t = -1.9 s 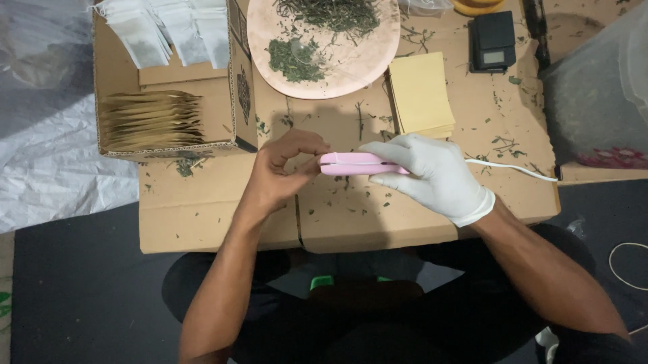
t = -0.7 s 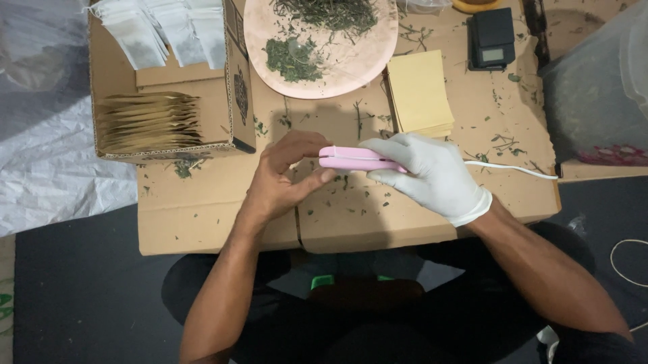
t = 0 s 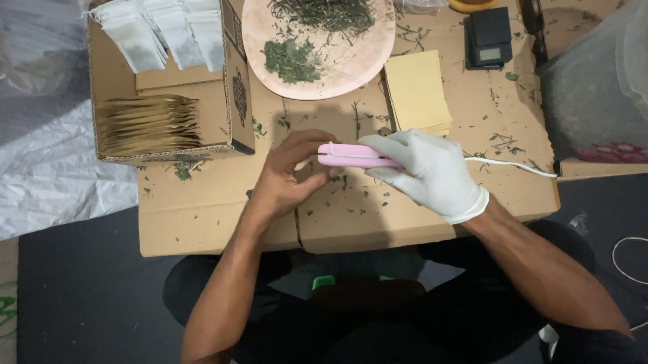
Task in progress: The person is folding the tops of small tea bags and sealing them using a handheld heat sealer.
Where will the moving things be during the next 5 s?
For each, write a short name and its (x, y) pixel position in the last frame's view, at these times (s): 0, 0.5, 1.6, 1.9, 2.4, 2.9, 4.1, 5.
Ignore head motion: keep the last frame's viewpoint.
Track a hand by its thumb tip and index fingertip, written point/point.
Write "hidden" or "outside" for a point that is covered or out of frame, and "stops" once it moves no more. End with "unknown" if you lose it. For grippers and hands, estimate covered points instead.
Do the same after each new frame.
pink handheld heat sealer: (375, 157) (379, 152) (377, 144) (380, 139) (372, 141) (369, 144) (360, 157) (393, 161)
white tea bag: (341, 167) (341, 163) (348, 153) (349, 148) (349, 151) (348, 153) (348, 157) (332, 137)
left hand: (338, 169)/(336, 148) (339, 171)/(345, 150) (339, 164)/(344, 149) (344, 167)/(348, 148) (345, 165)/(345, 151) (351, 160)/(348, 151) (345, 158)/(345, 147) (324, 144)/(327, 133)
right hand: (373, 170)/(368, 146) (373, 168)/(370, 141) (382, 156)/(372, 132) (383, 149)/(371, 131) (378, 149)/(366, 132) (377, 150)/(366, 132) (372, 166)/(368, 136) (404, 154)/(398, 114)

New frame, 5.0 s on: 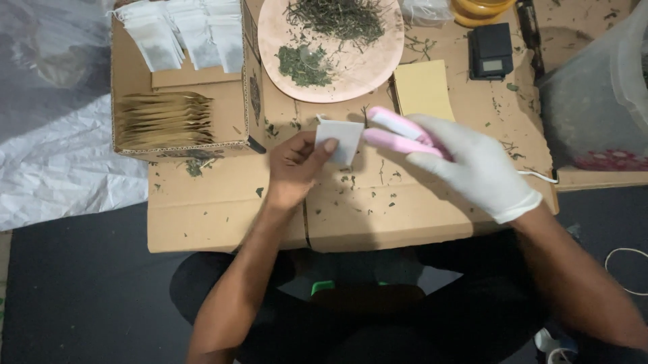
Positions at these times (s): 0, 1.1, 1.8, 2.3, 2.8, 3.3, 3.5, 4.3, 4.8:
pink handheld heat sealer: (417, 142) (498, 123) hidden hidden hidden (513, 149) stops
white tea bag: (338, 142) (320, 127) (318, 127) (319, 128) (314, 126) (318, 131) (333, 144) (355, 165) (340, 162)
tan paper pouch: (423, 93) (423, 93) (423, 93) (423, 93) (426, 112) (438, 93) (460, 77) (349, 171) (335, 184)
left hand: (331, 148)/(334, 138) (313, 135)/(314, 127) (313, 132)/(313, 125) (313, 131)/(315, 130) (310, 134)/(312, 131) (314, 138)/(317, 133) (326, 155)/(328, 137) (345, 173)/(350, 156) (339, 168)/(344, 154)
right hand: (408, 158)/(402, 121) (485, 138)/(507, 119) (452, 136)/(446, 96) (433, 144)/(429, 108) (434, 138)/(435, 129) (465, 99)/(471, 100) (492, 78)/(496, 67) (391, 153)/(359, 88) (354, 159)/(329, 128)

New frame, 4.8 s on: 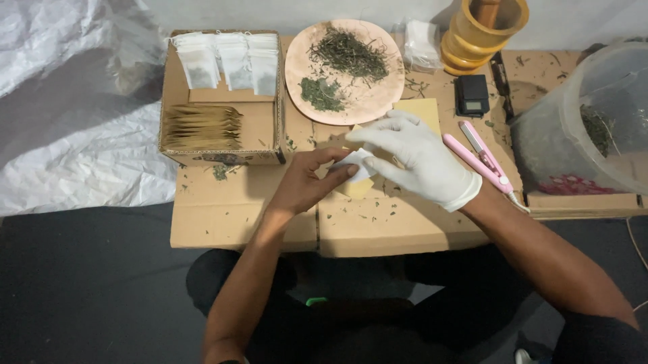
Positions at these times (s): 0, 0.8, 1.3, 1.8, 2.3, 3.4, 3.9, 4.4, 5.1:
white tea bag: (355, 165) (351, 161) (408, 133) (365, 143) (399, 179) (386, 185) (375, 192) (381, 201) (380, 179)
tan paper pouch: (357, 174) (351, 161) (338, 166) (343, 177) (358, 162) (361, 172) (371, 175) (365, 174) (365, 176)
left hand: (353, 171)/(356, 161) (354, 169)/(354, 161) (318, 139)/(319, 146) (318, 138)/(342, 148) (349, 156)/(341, 136) (364, 154)/(361, 158) (379, 173)/(369, 167) (379, 199)/(386, 143) (380, 194)/(385, 143)
right hand: (367, 162)/(350, 136) (367, 156)/(359, 142) (410, 128)/(407, 121) (375, 158)/(372, 145) (390, 160)/(395, 161) (374, 166)/(380, 174) (373, 176)/(378, 175) (378, 180)/(382, 179) (375, 183)/(387, 185)

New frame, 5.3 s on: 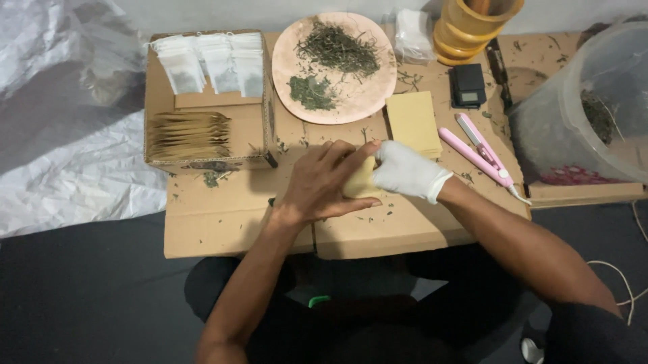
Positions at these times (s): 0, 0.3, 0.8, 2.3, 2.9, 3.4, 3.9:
white tea bag: (375, 172) (374, 162) (384, 149) (356, 145) (352, 145) (369, 134) (389, 123)
tan paper pouch: (359, 178) (349, 168) (349, 168) (342, 161) (342, 161) (344, 159) (352, 141)
left hand: (377, 196)/(380, 144) (373, 193)/(358, 131) (376, 195)/(353, 126) (373, 168)/(336, 117) (361, 162)/(339, 124) (362, 166)/(345, 128) (321, 143)/(329, 123)
right hand: (370, 185)/(363, 172) (372, 154)/(370, 136) (385, 141)/(380, 127) (357, 151)/(361, 148) (358, 153)/(351, 150) (353, 168)/(346, 163) (383, 146)/(372, 137)

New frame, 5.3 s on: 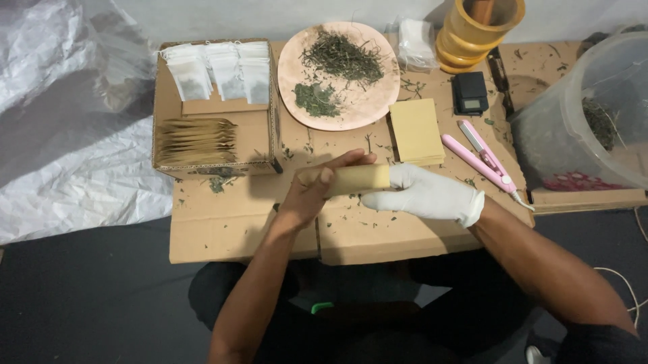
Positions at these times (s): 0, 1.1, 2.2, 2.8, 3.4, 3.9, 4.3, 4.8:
tan paper pouch: (349, 179) (351, 168) (353, 158) (354, 183) (354, 193) (354, 194) (355, 197) (351, 203)
left hand: (327, 167)/(362, 150) (332, 170)/(353, 140) (325, 175)/(335, 153) (349, 172)/(348, 180) (341, 167)/(342, 174) (338, 164)/(341, 158) (331, 172)/(337, 164) (326, 173)/(338, 171)
right hand: (373, 204)/(357, 193) (373, 185)/(363, 176) (360, 186)/(358, 175) (364, 191)/(373, 197) (363, 180)/(369, 189) (366, 174)/(358, 159) (371, 176)/(361, 166) (374, 179)/(365, 172)

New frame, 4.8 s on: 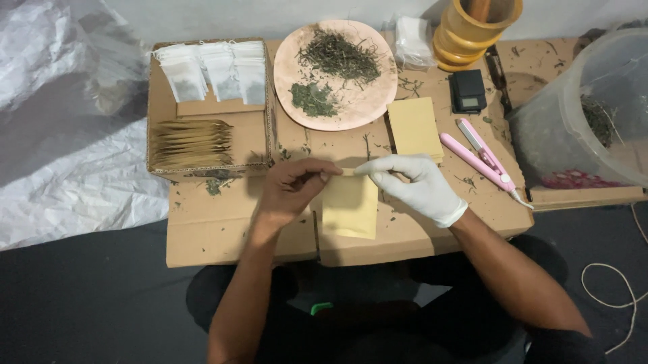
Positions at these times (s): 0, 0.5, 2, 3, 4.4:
tan paper pouch: (349, 204) (349, 197) (350, 199) (346, 195) (355, 166)
left hand: (324, 174)/(336, 173) (327, 172)/(344, 168) (335, 173)/(343, 172) (334, 171)/(339, 166) (350, 178)/(349, 157)
right hand: (373, 180)/(363, 172) (371, 171)/(363, 162) (365, 176)/(364, 179) (368, 175)/(367, 176) (378, 150)/(371, 152)

